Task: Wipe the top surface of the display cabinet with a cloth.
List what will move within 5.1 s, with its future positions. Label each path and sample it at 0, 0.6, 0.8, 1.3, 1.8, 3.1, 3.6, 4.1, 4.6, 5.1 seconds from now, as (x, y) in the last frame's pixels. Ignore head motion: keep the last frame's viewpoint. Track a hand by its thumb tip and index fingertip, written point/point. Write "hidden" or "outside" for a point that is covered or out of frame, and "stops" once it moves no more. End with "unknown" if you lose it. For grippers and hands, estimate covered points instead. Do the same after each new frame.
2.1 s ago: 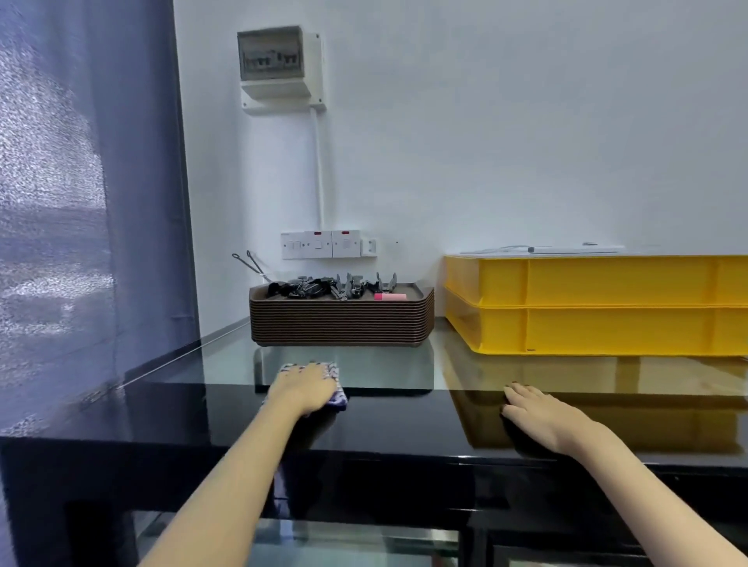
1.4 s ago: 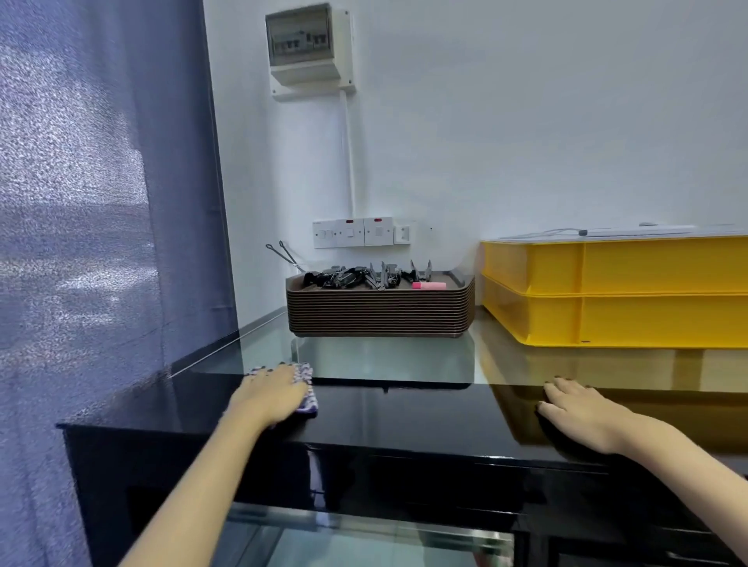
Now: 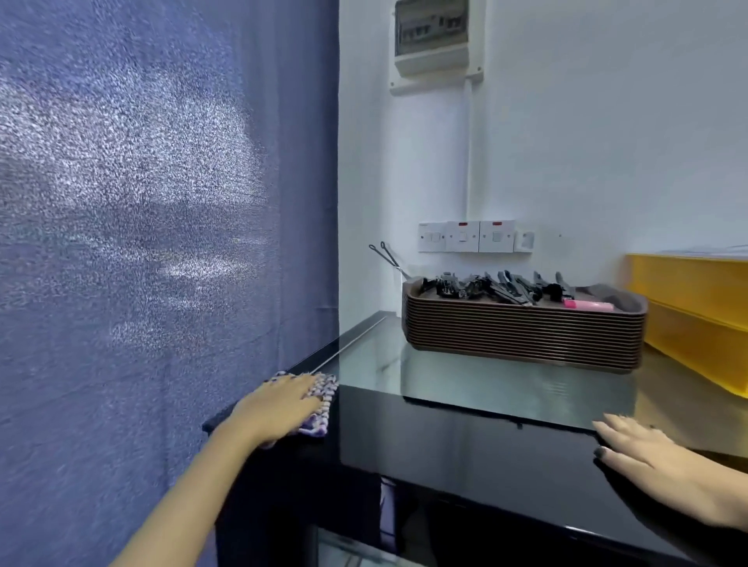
purple and white checkered cloth: (309, 402) (372, 383) (395, 427) (365, 373) (326, 401) (477, 373) (523, 412) (629, 449) (390, 405) (389, 427)
left hand: (313, 396)/(317, 376) (378, 371)/(383, 363) (402, 419)/(419, 389) (369, 364)/(374, 358) (335, 394)/(348, 366) (488, 374)/(470, 360) (530, 405)/(537, 395) (636, 441)/(634, 431) (396, 399)/(399, 393) (399, 415)/(407, 383)
right hand: (593, 440)/(587, 407) (493, 419)/(485, 394) (491, 420)/(486, 396) (490, 421)/(485, 397) (488, 426)/(486, 398) (696, 447)/(677, 420) (702, 445)/(682, 423) (706, 446)/(681, 425) (696, 448)/(676, 425) (595, 454)/(569, 417)

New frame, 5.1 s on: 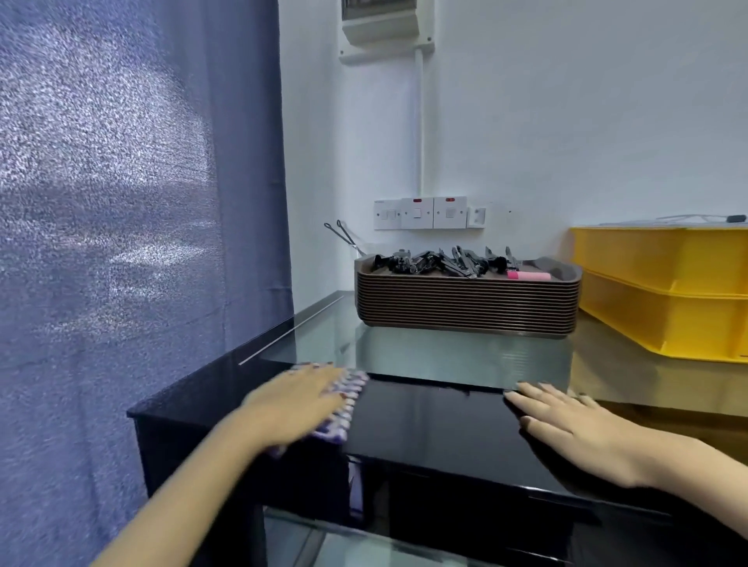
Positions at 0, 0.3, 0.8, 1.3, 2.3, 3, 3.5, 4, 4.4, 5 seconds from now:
purple and white checkered cloth: (331, 402) (240, 364) (285, 360) (347, 333) (353, 309) (347, 306) (361, 320) (356, 317) (352, 301) (335, 342)
left hand: (339, 389)/(351, 358) (244, 359)/(251, 343) (290, 351)/(303, 332) (346, 325)/(350, 330) (358, 303)/(362, 301) (351, 301)/(352, 301) (357, 314)/(372, 307) (359, 313)/(371, 300) (364, 307)/(375, 296) (321, 333)/(342, 329)
right hand: (522, 413)/(503, 381) (425, 379)/(435, 357) (395, 355)/(416, 339) (400, 361)/(416, 342) (395, 363)/(411, 339) (378, 353)/(406, 341) (374, 353)/(405, 340) (391, 363)/(409, 339) (392, 361)/(408, 338) (395, 359)/(414, 340)

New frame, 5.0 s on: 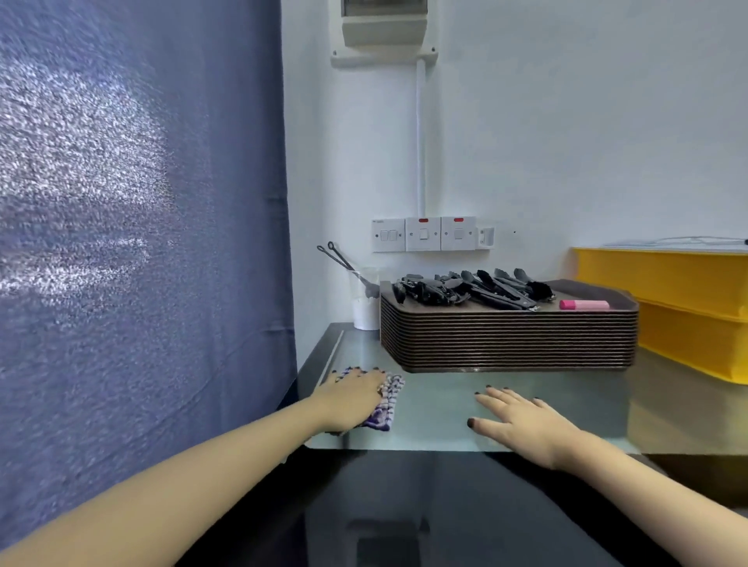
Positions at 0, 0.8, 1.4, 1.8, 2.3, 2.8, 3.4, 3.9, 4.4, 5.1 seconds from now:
purple and white checkered cloth: (374, 400) (417, 413) (328, 457) (514, 452) (299, 485) (614, 536) (604, 519) (400, 431) (598, 473) (506, 394)
left hand: (358, 391)/(376, 380) (422, 406)/(414, 395) (330, 440)/(329, 412) (520, 442)/(509, 454) (306, 471)/(306, 437) (629, 511)/(597, 447) (628, 492)/(585, 446) (417, 423)/(390, 401) (615, 462)/(582, 422) (518, 382)/(474, 369)
right hand: (470, 419)/(475, 389) (677, 460)/(637, 427) (672, 460)/(641, 443) (668, 458)/(627, 428) (671, 459)/(634, 425) (678, 462)/(638, 428) (682, 463)/(638, 441) outside outside outside

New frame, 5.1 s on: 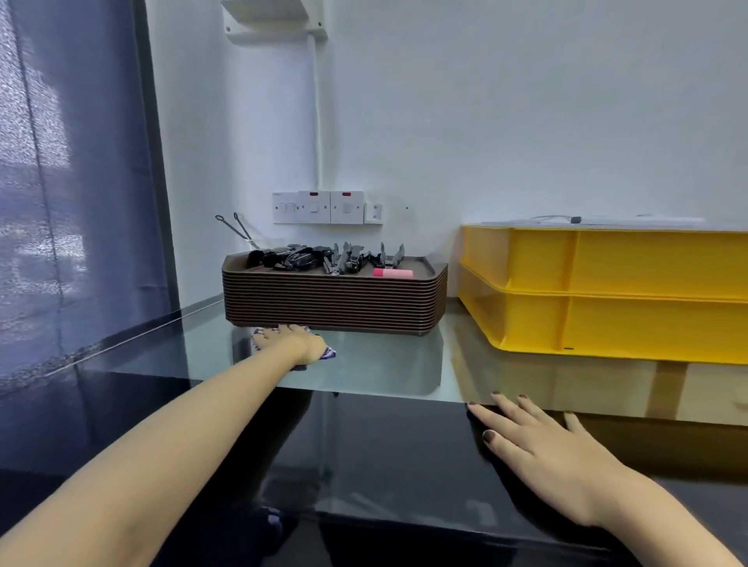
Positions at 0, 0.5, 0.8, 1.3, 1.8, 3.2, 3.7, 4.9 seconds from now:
purple and white checkered cloth: (304, 347) (394, 400) (209, 397) (500, 452) (349, 439) (444, 390) (470, 351) (455, 307)
left hand: (309, 336)/(284, 325) (400, 389)/(413, 366) (218, 386)/(227, 362) (518, 441)/(495, 413) (379, 436)/(369, 432) (451, 379)/(450, 357) (461, 331)/(465, 324) (464, 317)/(461, 318)
right hand: (484, 425)/(466, 393) (499, 419)/(484, 386) (574, 432)/(552, 397) (633, 433)/(604, 406) (632, 436)/(601, 420) (622, 438)/(590, 401) (591, 410)/(563, 381) (590, 407)/(561, 381)

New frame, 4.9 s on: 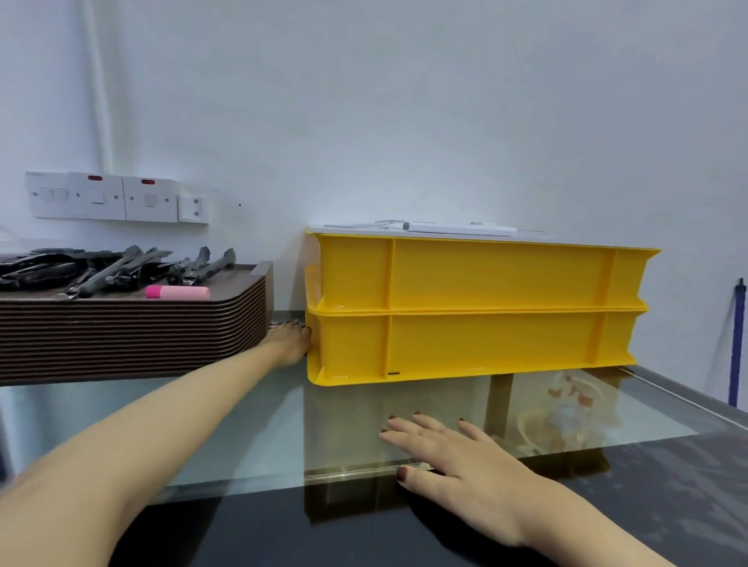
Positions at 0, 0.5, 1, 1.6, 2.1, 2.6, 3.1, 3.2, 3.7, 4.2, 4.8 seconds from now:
purple and white checkered cloth: (288, 326) (282, 334) (280, 346) (189, 517) outside (337, 501) (382, 539) (342, 513) (534, 431) (453, 539) (545, 454)
left hand: (298, 338)/(298, 339) (300, 342)/(300, 341) (298, 359)/(298, 351) (172, 509)/(188, 456) (473, 562)/(436, 493) (356, 493)/(315, 463) (375, 544)/(366, 493) (332, 511)/(326, 474) (560, 425)/(513, 393) (470, 526)/(442, 533) (574, 451)/(519, 411)
right hand: (393, 463)/(370, 426) (397, 464)/(374, 425) (394, 464)/(375, 426) (629, 515)/(572, 461) (690, 507)/(629, 462) (685, 503)/(622, 457) outside/(688, 462) outside/(698, 435) outside/(693, 426) outside/(695, 431) outside/(742, 446)

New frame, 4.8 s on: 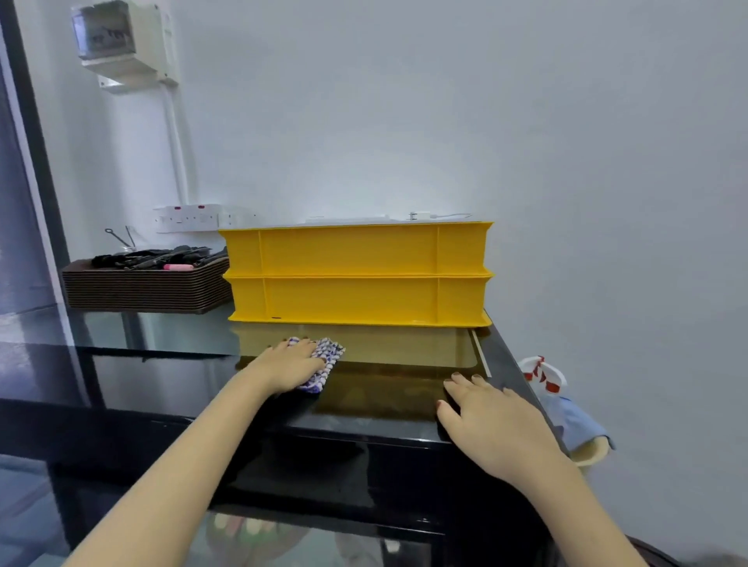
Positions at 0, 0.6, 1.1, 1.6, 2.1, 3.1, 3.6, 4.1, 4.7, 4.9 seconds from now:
purple and white checkered cloth: (311, 362) (288, 383) (350, 395) (428, 349) (441, 376) (443, 346) (461, 410) (488, 413) (390, 430) (418, 432)
left hand: (319, 360)/(315, 339) (287, 378)/(292, 362) (360, 383)/(357, 353) (434, 348)/(429, 331) (445, 374)/(447, 350) (448, 343)/(444, 325) (455, 401)/(480, 374) (484, 402)/(503, 375) (419, 427)/(399, 403) (461, 436)/(436, 413)
right hand: (438, 394)/(439, 370) (459, 398)/(452, 371) (452, 397)/(449, 368) (488, 443)/(497, 421) (482, 471)/(522, 422) (479, 501)/(511, 453) (482, 508)/(510, 457) (482, 508)/(513, 462) (590, 467)/(605, 410) (496, 350)/(478, 317)

